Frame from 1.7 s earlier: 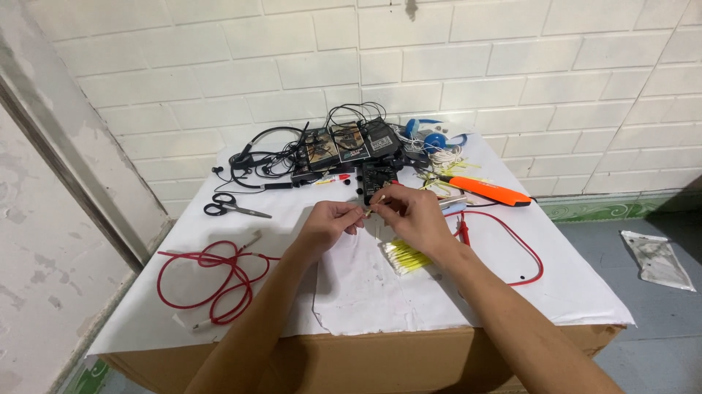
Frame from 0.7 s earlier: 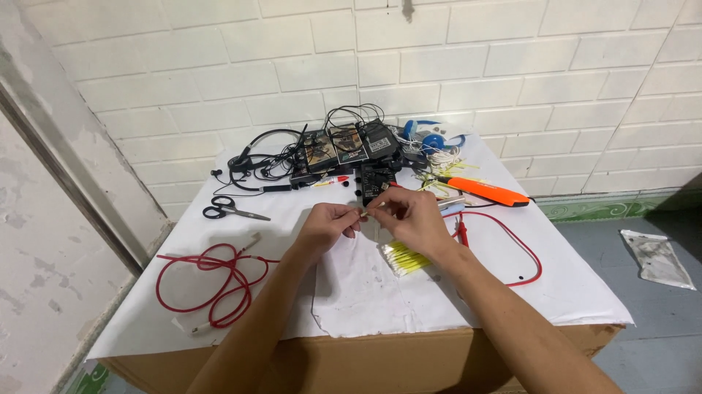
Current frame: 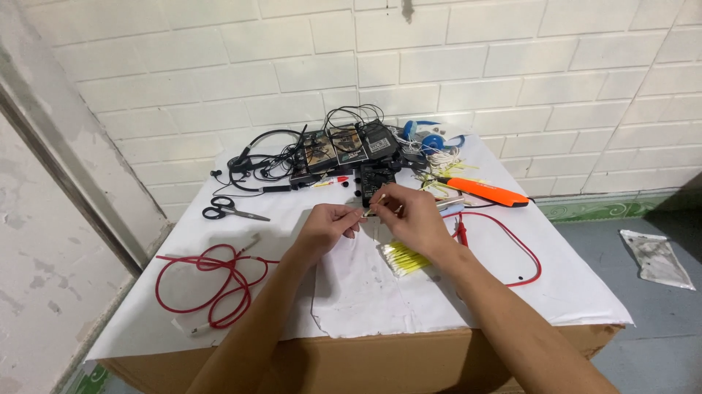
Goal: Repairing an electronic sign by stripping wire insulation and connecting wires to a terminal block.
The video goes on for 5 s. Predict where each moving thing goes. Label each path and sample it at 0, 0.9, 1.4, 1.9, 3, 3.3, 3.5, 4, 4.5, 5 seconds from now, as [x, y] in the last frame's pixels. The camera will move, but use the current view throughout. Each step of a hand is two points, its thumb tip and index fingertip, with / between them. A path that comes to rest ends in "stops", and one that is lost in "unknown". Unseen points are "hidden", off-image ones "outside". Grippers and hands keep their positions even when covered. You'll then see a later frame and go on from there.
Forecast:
right hand: [377, 211]/[373, 204] [375, 212]/[372, 204] [382, 206]/[378, 201] [382, 205]/[378, 199] [387, 199]/[385, 194] [386, 199]/[385, 195] [386, 197]/[386, 194] [391, 195]/[389, 192] [391, 199]/[387, 195] [387, 201]/[386, 196]

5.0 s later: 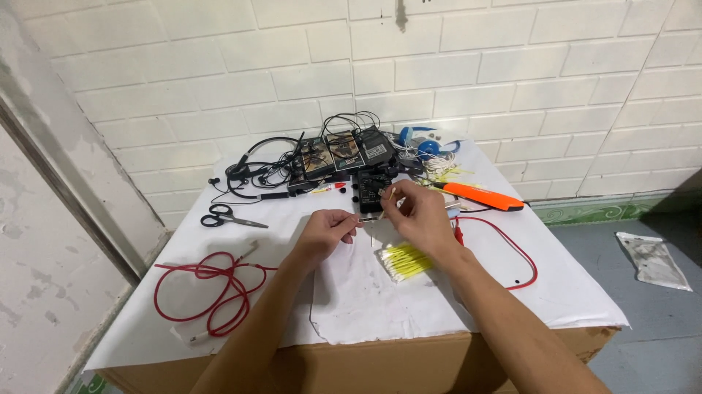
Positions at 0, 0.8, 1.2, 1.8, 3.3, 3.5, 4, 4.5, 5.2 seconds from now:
right hand: [386, 206]/[384, 201] [386, 204]/[385, 200] [386, 207]/[383, 203] [392, 203]/[388, 199] [391, 199]/[389, 195] [384, 204]/[383, 199] [387, 203]/[383, 198] [384, 207]/[380, 201] [377, 217]/[369, 211]

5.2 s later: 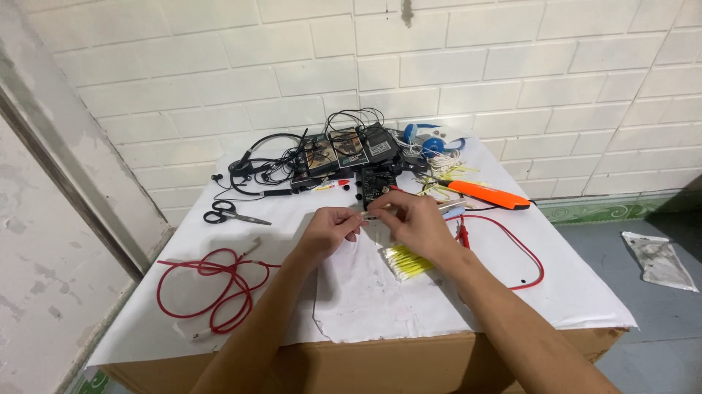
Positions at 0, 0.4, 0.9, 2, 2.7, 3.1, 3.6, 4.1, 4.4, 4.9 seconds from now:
white heat-shrink tube: hidden hidden hidden hidden hidden hidden [374, 239] [371, 230] [369, 224] [366, 214]
right hand: [380, 217]/[372, 210] [383, 214]/[375, 206] [390, 204]/[383, 199] [387, 205]/[381, 198] [397, 200]/[375, 183] [385, 207]/[365, 201] [373, 254]/[380, 238] [381, 230]/[382, 228] [386, 232]/[389, 228] [382, 214]/[382, 212]

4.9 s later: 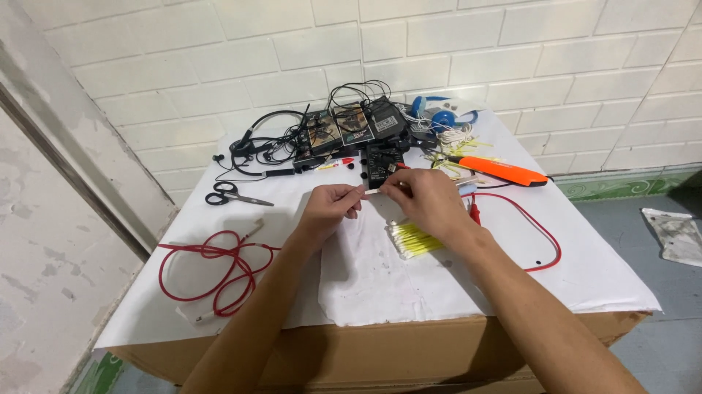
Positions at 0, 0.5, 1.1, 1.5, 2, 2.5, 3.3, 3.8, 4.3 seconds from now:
right hand: [388, 192]/[388, 190] [388, 190]/[391, 191] [390, 191]/[392, 193] [402, 168]/[402, 168] [383, 205]/[388, 192] [386, 198]/[386, 192] [386, 196]/[386, 195] [386, 196]/[386, 190] [388, 193]/[388, 189]

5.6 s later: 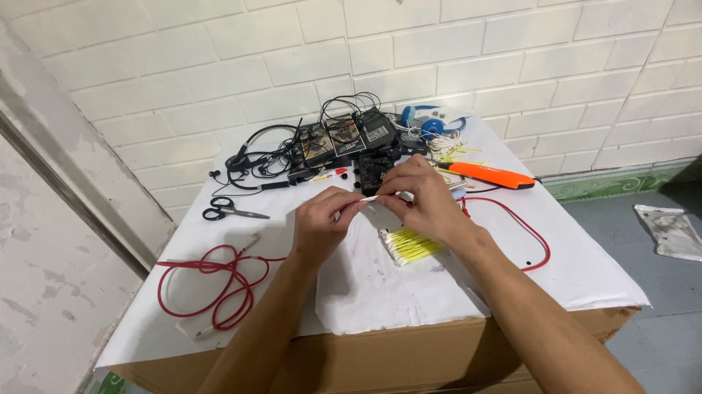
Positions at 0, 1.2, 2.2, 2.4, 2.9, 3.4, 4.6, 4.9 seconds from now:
white heat-shrink tube: [370, 199] [372, 212] [359, 191] stops
left hand: [361, 199]/[364, 198] [362, 218]/[366, 217] [352, 198]/[355, 199] [353, 194]/[357, 195] [356, 198]/[362, 188] [357, 198]/[360, 191] [352, 197]/[356, 191] [350, 197]/[358, 188]
right hand: [378, 201]/[379, 199] [408, 152]/[383, 140] [374, 203]/[365, 197] [368, 210]/[362, 202] [374, 200]/[369, 192] [372, 202]/[366, 196] [370, 201]/[369, 202] [371, 200]/[370, 201]

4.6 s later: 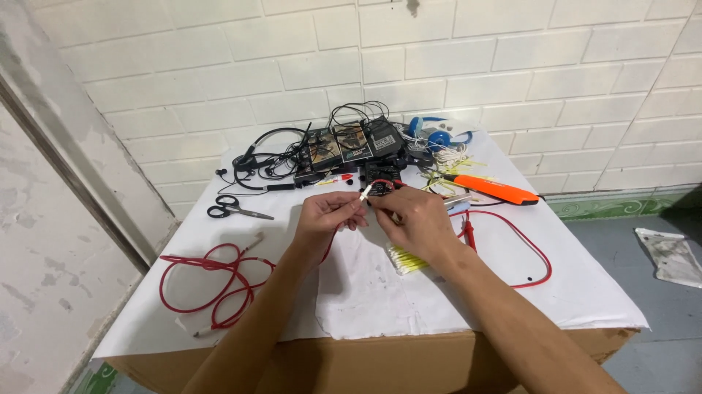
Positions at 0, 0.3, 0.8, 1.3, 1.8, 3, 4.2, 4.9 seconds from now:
white heat-shrink tube: [365, 193] [364, 193] [364, 193] [362, 192] [364, 191] [364, 215] [344, 190] [345, 191]
yellow cotton swab: [381, 207] [380, 208] [379, 209] [378, 208] [379, 207] [370, 227] [386, 215] [392, 229]
left hand: [359, 204]/[363, 198] [356, 204]/[364, 195] [355, 203]/[364, 196] [353, 201]/[361, 194] [353, 200]/[362, 195] [362, 218]/[371, 217] [347, 196]/[347, 192] [349, 200]/[349, 194]
right hand: [377, 209]/[376, 210] [378, 208]/[376, 209] [375, 211]/[373, 213] [377, 211]/[373, 209] [377, 210]/[368, 202] [376, 230]/[375, 232] [383, 222]/[382, 219] [433, 227]/[426, 218]

